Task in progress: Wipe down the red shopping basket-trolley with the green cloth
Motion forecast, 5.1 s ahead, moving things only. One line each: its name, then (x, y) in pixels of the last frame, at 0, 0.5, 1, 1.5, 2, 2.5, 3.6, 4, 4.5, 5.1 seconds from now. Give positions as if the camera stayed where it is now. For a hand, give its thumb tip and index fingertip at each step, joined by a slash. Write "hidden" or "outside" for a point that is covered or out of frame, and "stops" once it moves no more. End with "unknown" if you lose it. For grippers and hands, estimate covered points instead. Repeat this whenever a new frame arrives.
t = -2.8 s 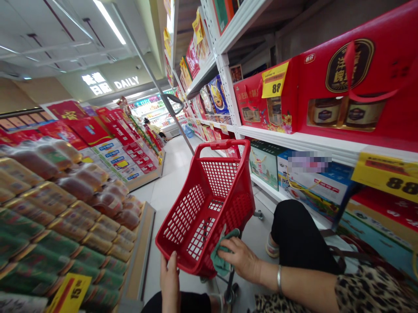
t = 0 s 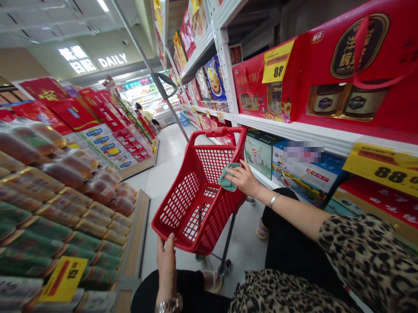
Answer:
green cloth: (229, 177) (233, 167) (210, 198) (225, 185) (225, 180) (222, 177) (200, 222) (218, 182) (227, 157) (234, 142)
right hand: (231, 177)/(223, 178) (235, 167)/(227, 167) (211, 202)/(205, 203) (227, 188)/(219, 189) (229, 177)/(220, 175) (227, 184)/(218, 174) (202, 225)/(194, 225) (224, 184)/(214, 184) (234, 159)/(224, 157) (240, 146)/(232, 140)

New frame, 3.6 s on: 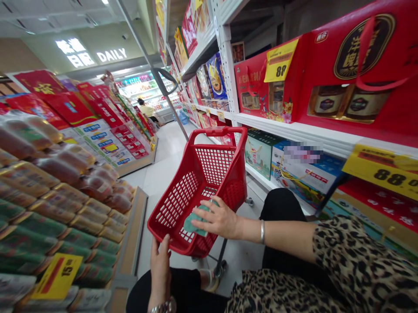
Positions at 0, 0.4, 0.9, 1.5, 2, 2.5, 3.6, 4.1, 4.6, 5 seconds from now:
red shopping basket-trolley: (199, 195) (198, 195) (199, 195) (200, 194) (203, 195) (206, 191) (207, 190) (208, 189) (206, 190) (204, 188)
green cloth: (198, 221) (217, 181) (227, 156) (234, 141) (221, 178) (203, 222) (232, 200) (215, 238) (236, 194) (221, 224)
left hand: (168, 232)/(162, 227) (168, 232)/(158, 228) (167, 233)/(158, 229) (168, 230)/(160, 227) (170, 231)/(161, 227) (170, 234)/(164, 227) (170, 232)/(163, 226) (170, 231)/(162, 226) (169, 228)/(164, 222) (167, 224)/(163, 219)
right hand: (200, 223)/(192, 223) (223, 183)/(213, 182) (234, 158)/(224, 156) (240, 145)/(232, 139) (231, 182)/(218, 175) (210, 227)/(197, 227) (241, 201)/(229, 200) (218, 244)/(210, 249) (240, 195)/(234, 195) (226, 226)/(219, 229)

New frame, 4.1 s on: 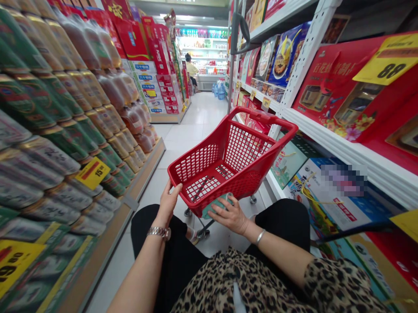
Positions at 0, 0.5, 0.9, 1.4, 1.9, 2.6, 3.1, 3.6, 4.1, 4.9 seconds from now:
red shopping basket-trolley: (225, 166) (223, 165) (222, 163) (220, 166) (224, 160) (230, 151) (231, 144) (231, 142) (229, 138) (229, 138)
green cloth: (215, 208) (248, 183) (223, 201) (238, 189) (245, 179) (232, 166) (250, 153) (230, 149) (268, 137) (246, 142)
left hand: (181, 183)/(175, 176) (181, 180)/(177, 174) (180, 176)/(177, 171) (176, 171)/(175, 167) unknown
right hand: (216, 214)/(208, 214) (252, 185)/(246, 183) (227, 204)/(220, 203) (239, 189)/(234, 188) (248, 180)/(242, 177) (235, 167)/(230, 165) (253, 157)/(248, 150) (233, 151)/(229, 148) (270, 143)/(266, 136) (251, 146)/(246, 139)

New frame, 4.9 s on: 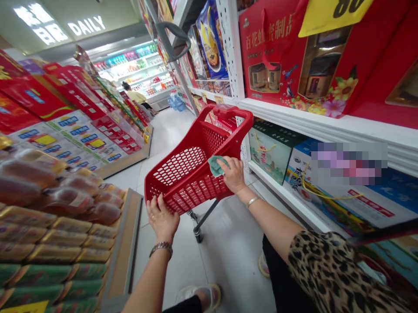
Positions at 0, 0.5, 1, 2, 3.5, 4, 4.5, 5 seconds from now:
green cloth: (217, 165) (224, 164) (234, 169) (225, 171) (228, 175) (192, 204) (183, 208) (217, 183)
left hand: (173, 210)/(160, 195) (175, 210)/(159, 194) (176, 209)/(160, 194) (177, 211)/(160, 196) (176, 217)/(161, 200) (175, 221)/(162, 202) stops
right hand: (225, 167)/(215, 161) (233, 167)/(223, 160) (239, 169)/(232, 166) (231, 174)/(223, 167) (234, 178)/(226, 173) (195, 204)/(190, 203) (181, 214)/(177, 213) (222, 182)/(215, 179)

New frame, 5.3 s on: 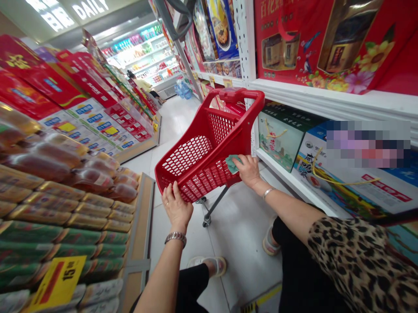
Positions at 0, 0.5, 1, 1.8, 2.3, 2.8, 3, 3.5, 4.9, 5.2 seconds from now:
red shopping basket-trolley: (208, 150) (210, 150) (209, 151) (207, 152) (206, 155) (204, 154) (204, 153) (200, 159) (187, 173) (189, 173)
green cloth: (233, 163) (197, 196) (205, 188) (240, 162) (247, 146) (243, 159) (243, 159) (237, 151) (239, 138) (223, 146)
left hand: (185, 199)/(175, 182) (185, 200)/(176, 182) (184, 200)/(175, 183) (183, 200)/(174, 183) (183, 199)/(173, 183) (183, 198)/(173, 182) (182, 199)/(173, 182) (174, 201)/(164, 187) (191, 188)/(184, 180) (196, 188)/(189, 179)
right hand: (238, 165)/(231, 160) (199, 196)/(195, 196) (208, 189)/(204, 189) (246, 160)/(239, 159) (254, 151)/(248, 141) (253, 162)/(245, 156) (251, 162)/(245, 156) (244, 153)/(235, 147) (247, 144)/(235, 132) (226, 151)/(215, 141)

